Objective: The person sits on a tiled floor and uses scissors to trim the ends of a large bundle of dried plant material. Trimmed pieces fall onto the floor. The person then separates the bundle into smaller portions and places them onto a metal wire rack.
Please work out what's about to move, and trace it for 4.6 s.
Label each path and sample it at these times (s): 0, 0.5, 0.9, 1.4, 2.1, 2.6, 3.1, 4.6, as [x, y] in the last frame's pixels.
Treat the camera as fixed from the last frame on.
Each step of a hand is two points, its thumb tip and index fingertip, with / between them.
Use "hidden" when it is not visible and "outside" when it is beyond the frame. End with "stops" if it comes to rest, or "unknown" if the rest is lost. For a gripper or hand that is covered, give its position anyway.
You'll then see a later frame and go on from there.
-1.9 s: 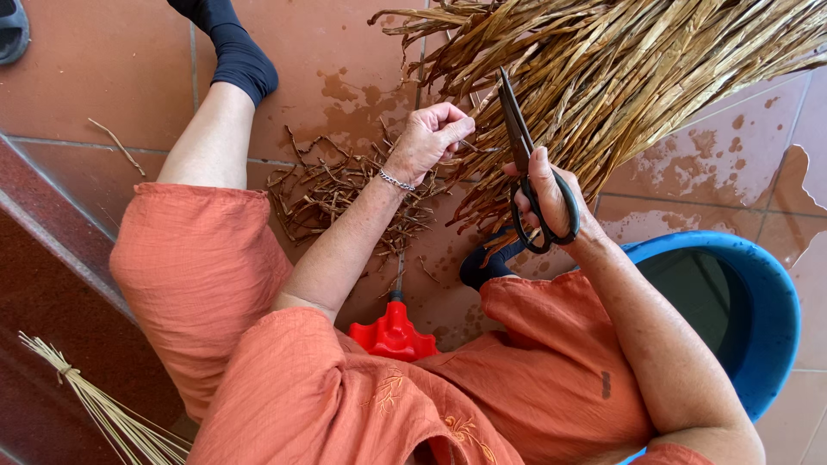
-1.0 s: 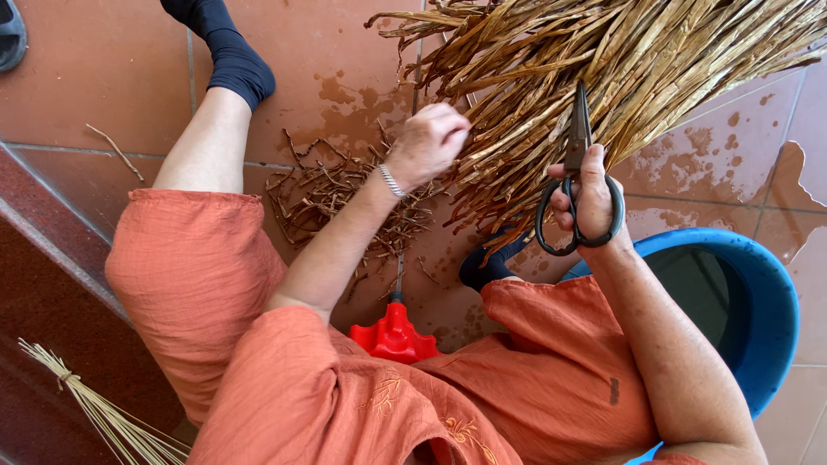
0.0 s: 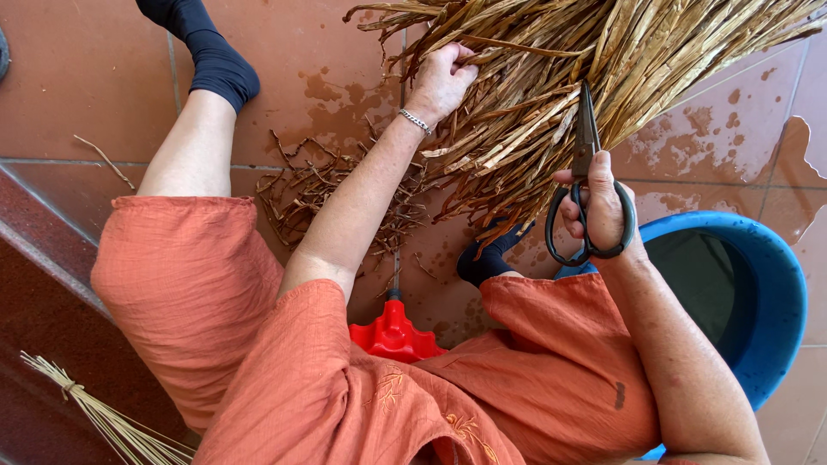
black-handled scissors: [585, 177] [583, 175] [582, 170] [568, 153] [568, 166] [570, 171] [535, 144] [544, 154]
large bundle of dried plant stalks: [592, 71] [596, 72] [597, 73] [604, 61] [604, 64] [609, 58] [612, 47] [613, 42]
left hand: [477, 66]/[477, 56] [468, 54]/[463, 45] [490, 74]/[488, 63] [497, 135]/[520, 103] [519, 15]/[518, 13] [468, 65]/[468, 76] [469, 105]/[470, 112] outside
right hand: [606, 153]/[559, 180] [604, 153]/[558, 180] [600, 154]/[557, 179] [583, 137]/[541, 161] [586, 135]/[541, 170] [596, 156]/[542, 180] [556, 125]/[513, 156] [553, 140]/[524, 164]

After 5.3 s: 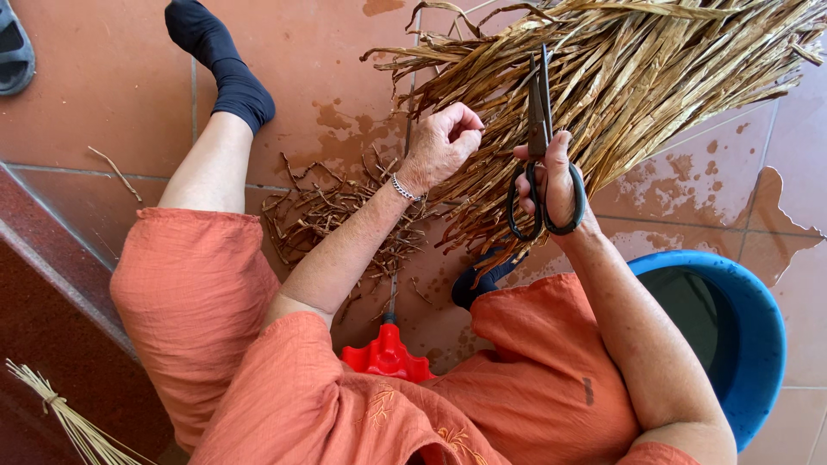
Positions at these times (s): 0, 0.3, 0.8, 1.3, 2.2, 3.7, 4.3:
black-handled scissors: [541, 150] [546, 151] [537, 172] [546, 173] [549, 145] [522, 149] [523, 169]
large bundle of dried plant stalks: [607, 88] [607, 88] [607, 88] [619, 85] [615, 82] [613, 80] [586, 94]
left hand: [476, 134]/[476, 130] [460, 142]/[462, 141] [451, 94]/[433, 105] [506, 0]/[501, 8] [466, 129]/[464, 129] [481, 105]/[479, 105] [428, 123]/[426, 129]
right hand: [569, 132]/[516, 155] [559, 134]/[520, 160] [549, 156]/[515, 180] [562, 166]/[521, 180] [562, 133]/[523, 159] [544, 135]/[497, 160] [534, 150]/[505, 177]

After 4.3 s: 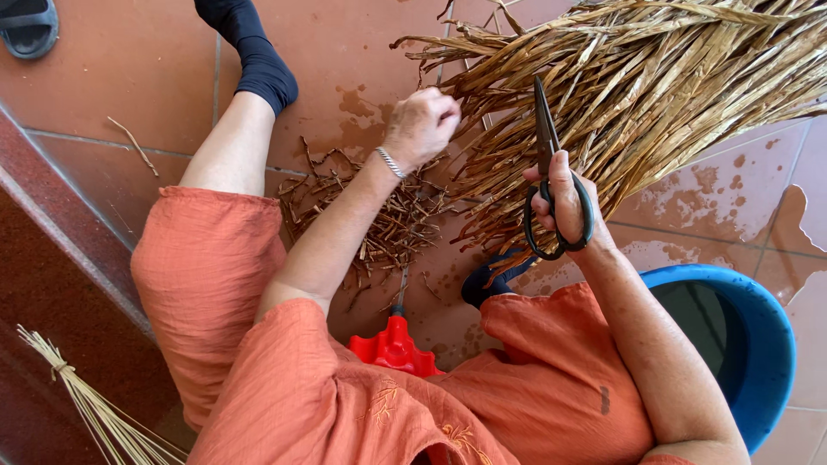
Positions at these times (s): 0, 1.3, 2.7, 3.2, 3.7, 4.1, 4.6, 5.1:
black-handled scissors: [549, 171] [540, 168] [555, 183] [551, 180] [560, 186] [561, 186] [525, 204] [520, 198]
large bundle of dried plant stalks: [633, 96] [633, 96] [613, 111] [615, 105] [615, 105] [615, 105] [605, 103] [604, 104]
left hand: [451, 116]/[449, 123] [487, 115]/[484, 115] [480, 120]/[485, 117] [503, 167]/[507, 160] [453, 107]/[459, 97] [464, 115]/[466, 100] [441, 117]/[445, 123] [450, 134]/[443, 139]
right hand: [563, 153]/[528, 177] [546, 162]/[521, 182] [562, 175]/[535, 194] [558, 167]/[532, 192] [563, 172]/[541, 196] [564, 172]/[544, 197] [540, 197]/[515, 214] [536, 189]/[503, 208]

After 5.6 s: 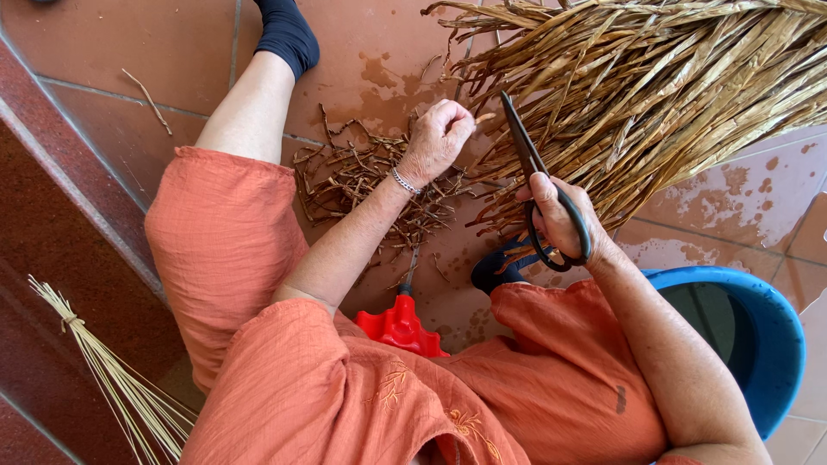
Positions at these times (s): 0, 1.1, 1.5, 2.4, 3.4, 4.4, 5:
black-handled scissors: [536, 178] [518, 199] [511, 195] [587, 197] [591, 166] [581, 169] [571, 153]
large bundle of dried plant stalks: [646, 90] [625, 99] [637, 95] [637, 95] [637, 95] [662, 89] [653, 89]
left hand: [470, 121]/[464, 127] [439, 152]/[440, 150] [446, 163]/[443, 162] [482, 87]/[484, 69] [509, 93]/[494, 63] [556, 46]/[550, 53] [496, 118]/[495, 126]
right hand: [538, 177]/[523, 198] [525, 197]/[520, 221] [507, 194]/[504, 213] [590, 183]/[567, 209] [601, 150]/[567, 175] [595, 153]/[559, 176] [607, 145]/[544, 166]

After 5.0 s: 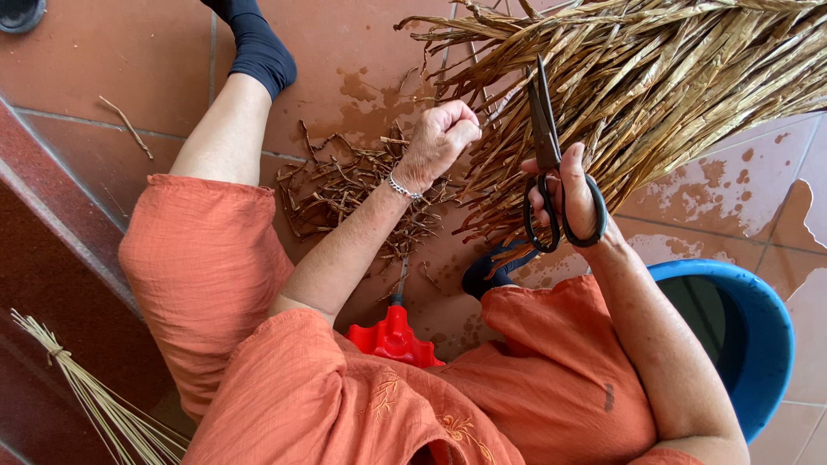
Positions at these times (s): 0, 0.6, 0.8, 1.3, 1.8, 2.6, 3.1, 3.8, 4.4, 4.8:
black-handled scissors: [549, 158] [557, 166] [550, 176] [553, 177] [553, 173] [518, 172] [510, 184] [528, 184] [491, 231] [504, 220]
large bundle of dried plant stalks: [631, 88] [631, 88] [631, 88] [631, 88] [631, 88] [601, 107] [608, 109] [630, 94] [652, 105] [656, 106]
left hand: [474, 126]/[474, 134] [429, 182]/[421, 180] [438, 139]/[435, 137] [472, 99]/[472, 96] [481, 108]/[484, 100] [449, 146]/[453, 137] [447, 152]/[454, 144] [445, 121]/[458, 131] [461, 143]/[458, 132] [388, 100]/[400, 104]
right hand: [582, 148]/[525, 171] [568, 154]/[533, 179] [558, 158]/[528, 186] [560, 165]/[534, 187] [565, 162]/[533, 185] [526, 172]/[506, 185] [519, 184]/[500, 192] [550, 187]/[504, 188] [515, 240]/[469, 228] [541, 222]/[475, 213]

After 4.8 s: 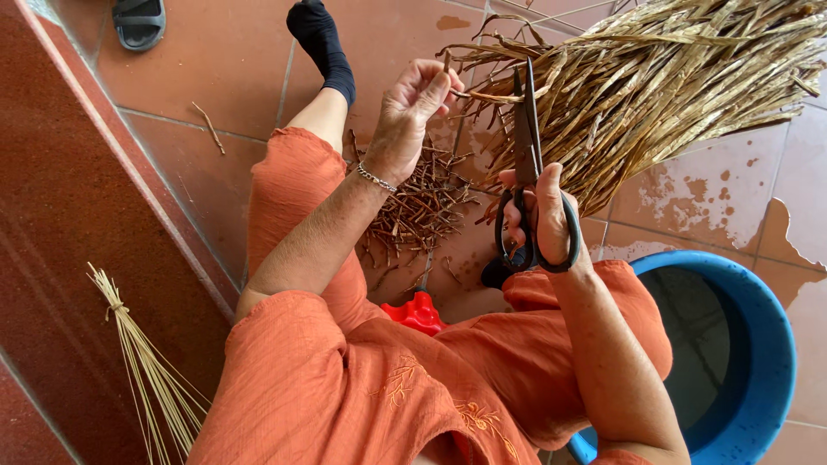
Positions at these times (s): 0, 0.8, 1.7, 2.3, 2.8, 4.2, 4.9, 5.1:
black-handled scissors: [529, 174] [520, 177] [493, 204] [575, 208] [624, 192] hidden [624, 176] [616, 184]
large bundle of dried plant stalks: [640, 90] [640, 89] [643, 100] [643, 100] [636, 101] [653, 91] [624, 107] [624, 107]
left hand: [443, 78]/[451, 83] [462, 120]/[465, 114] [435, 152]/[444, 136] [523, 94]/[530, 94] [498, 149]/[512, 145] [542, 165]/[552, 162] [507, 157]/[513, 156] [467, 114]/[474, 109]
right hand: [560, 166]/[503, 177] [558, 176]/[497, 175] [503, 203]/[470, 211] [607, 204]/[541, 204] [660, 196]/[582, 190] unknown

